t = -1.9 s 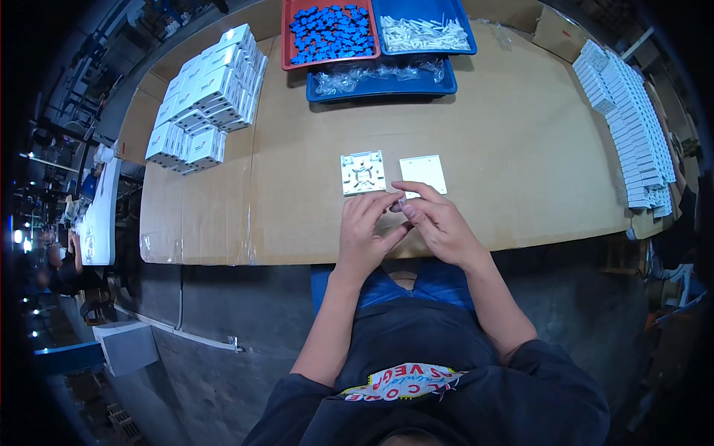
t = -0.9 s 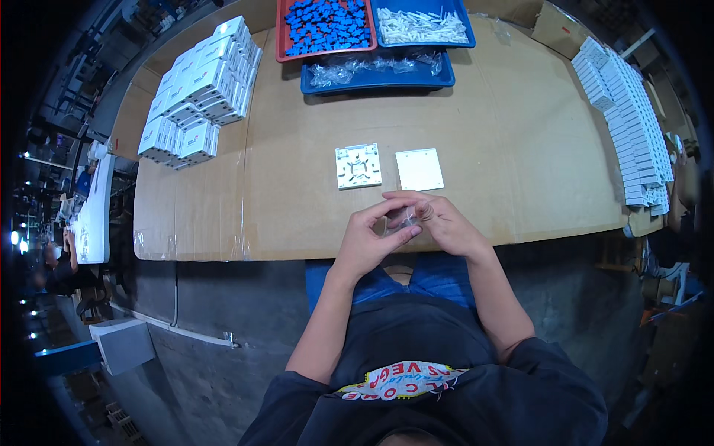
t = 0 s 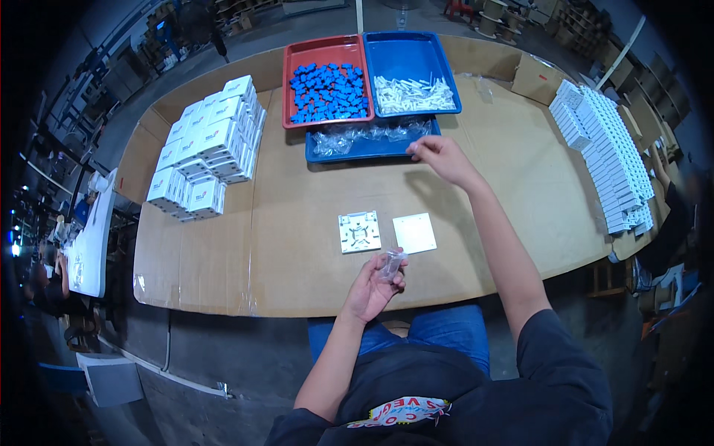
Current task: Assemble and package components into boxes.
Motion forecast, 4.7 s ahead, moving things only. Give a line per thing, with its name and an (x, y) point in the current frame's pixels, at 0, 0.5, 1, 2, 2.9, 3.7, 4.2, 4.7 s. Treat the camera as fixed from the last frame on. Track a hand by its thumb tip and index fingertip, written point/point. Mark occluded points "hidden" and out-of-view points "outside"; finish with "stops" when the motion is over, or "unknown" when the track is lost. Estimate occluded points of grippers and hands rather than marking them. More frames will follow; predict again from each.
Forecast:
small clear plastic bag: (392, 265) (394, 273) (393, 273) (383, 269) (389, 273) (387, 267) (391, 280) (373, 276)
white plastic wall plug: hidden hidden hidden hidden (422, 76) (390, 256) hidden hidden
left hand: (374, 257)/(398, 251) (384, 270)/(395, 251) (381, 277)/(397, 258) (373, 258)/(398, 260) (376, 265)/(399, 259) (371, 256)/(395, 256) (375, 262)/(398, 261) (346, 265)/(382, 256)
right hand: (412, 149)/(410, 153) (417, 91)/(412, 90) (408, 94)/(407, 92) (411, 89)/(411, 90) (413, 79)/(412, 76) (398, 256)/(392, 249) (383, 265)/(383, 261) (428, 261)/(410, 267)

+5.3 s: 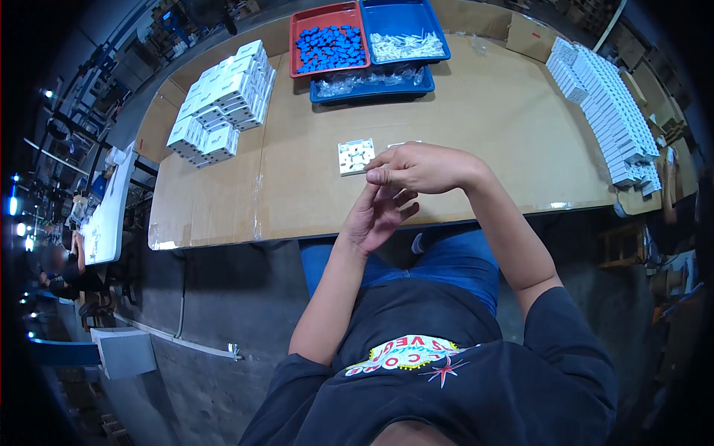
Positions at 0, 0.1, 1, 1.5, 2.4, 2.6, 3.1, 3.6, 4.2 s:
small clear plastic bag: (387, 194) (386, 192) (394, 200) (389, 185) (406, 190) (400, 184) (399, 189) (389, 176) (397, 194)
white plastic wall plug: hidden hidden hidden (414, 37) (403, 153) (397, 196) (392, 191) (387, 187) (393, 202)
left hand: (369, 172)/(398, 166) (372, 174)/(398, 171) (378, 187)/(406, 199) (373, 173)/(401, 175) (395, 166)/(421, 175) (390, 166)/(416, 174) (388, 168)/(410, 168) (370, 161)/(400, 165) (384, 178)/(411, 187)
right hand: (368, 177)/(377, 184) (368, 175)/(377, 178) (421, 35)/(417, 32) (411, 37)/(409, 34) (417, 178)/(410, 172) (408, 170)/(403, 176) (388, 175)/(394, 191) (404, 105)/(397, 111) (402, 44)/(400, 45)

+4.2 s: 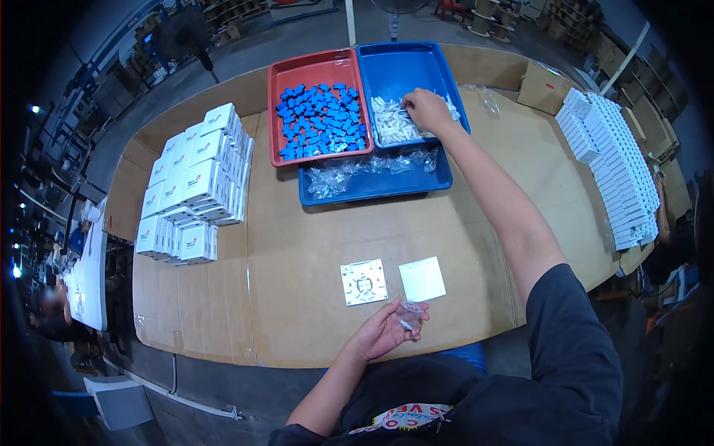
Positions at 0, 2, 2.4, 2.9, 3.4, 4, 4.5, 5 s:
white plastic wall plug: hidden hidden hidden hidden hidden (412, 101) (442, 96) (436, 232)
left hand: (394, 298)/(425, 307) (396, 293)/(420, 295) (397, 295)/(419, 295) (395, 293)/(418, 293) (391, 289)/(424, 292) (403, 300)/(426, 298) stops
right hand: (409, 107)/(406, 106) (418, 301)/(410, 299) (407, 302)/(402, 304) (402, 302)/(399, 306) (417, 193)/(411, 196) (425, 105)/(420, 103) (450, 100)/(441, 96) (442, 229)/(435, 227)

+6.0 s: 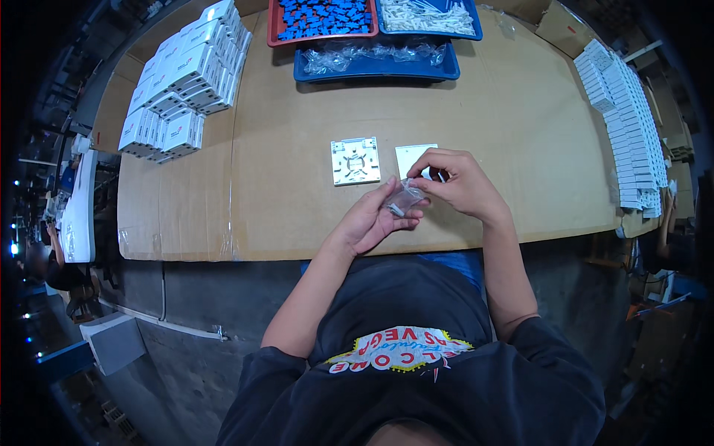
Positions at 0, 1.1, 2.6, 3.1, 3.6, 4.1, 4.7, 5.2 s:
small clear plastic bag: (405, 198) (404, 191) (394, 201) (409, 208) (389, 198) (381, 181) (383, 191) (388, 177)
white plastic stick: hidden hidden hidden hidden (449, 37) (398, 155) hidden hidden
left hand: (393, 179)/(419, 189) (389, 181)/(414, 181) (383, 189)/(410, 189) (405, 208)/(419, 196) (381, 190)/(395, 177) (361, 161)/(391, 162) (372, 170)/(394, 178) (384, 179)/(397, 178)
right hand: (417, 185)/(415, 176) (408, 188)/(404, 192) (437, 37)/(432, 34) (435, 19)/(437, 21) (458, 48)/(452, 48) (419, 150)/(416, 143) (399, 187)/(394, 184) (396, 177)/(399, 171)

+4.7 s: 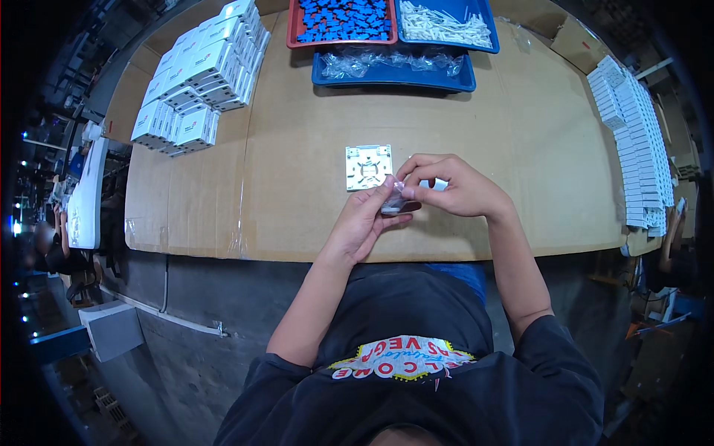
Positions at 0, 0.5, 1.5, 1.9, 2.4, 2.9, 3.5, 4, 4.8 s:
small clear plastic bag: (396, 200) (402, 185) (401, 189) (401, 191) (398, 190) (402, 193) (402, 198) stops
left hand: (386, 178)/(408, 188) (398, 188)/(411, 187) (388, 181)/(389, 176) (389, 183)/(389, 178) (384, 182)/(385, 176) (387, 185)/(387, 181) (396, 192)/(394, 186) (396, 193)/(394, 188) (386, 185)/(393, 183)
right hand: (412, 196)/(408, 193) (410, 187)/(413, 180) (413, 179)/(411, 173) (413, 181)/(411, 176) (412, 182)/(410, 175) (413, 183)/(411, 179) (409, 189)/(407, 184) (408, 189)/(405, 186) (416, 188)/(411, 186)

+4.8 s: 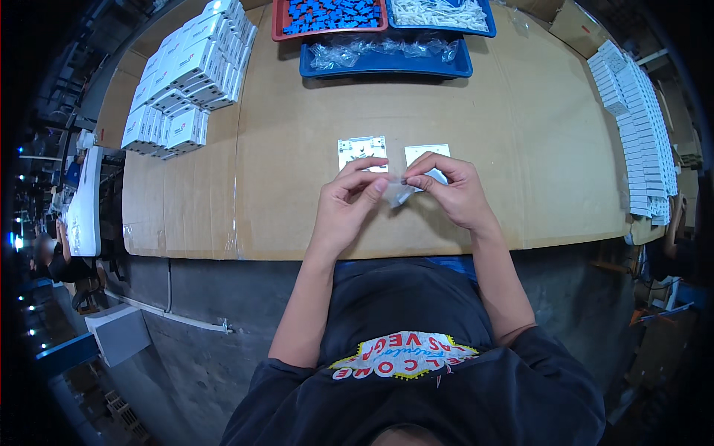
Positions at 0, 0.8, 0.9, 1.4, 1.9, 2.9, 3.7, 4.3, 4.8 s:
small clear plastic bag: (400, 191) (402, 179) (406, 179) (403, 186) (403, 183) (406, 186) (391, 185) stops
left hand: (380, 179)/(388, 176) (381, 179)/(382, 174) (382, 180)/(382, 175) (380, 179)/(383, 173) (383, 183)/(384, 170) (385, 183)/(383, 173) (375, 180)/(377, 170) (375, 182)/(376, 171) (383, 194)/(381, 170)
right hand: (412, 180)/(407, 179) (409, 183)/(404, 158) (404, 185)/(400, 160) (403, 179)/(399, 170) (402, 182)/(400, 173) (403, 181)/(403, 174) (403, 185)/(400, 166) (402, 187)/(398, 173) (402, 189)/(393, 169)

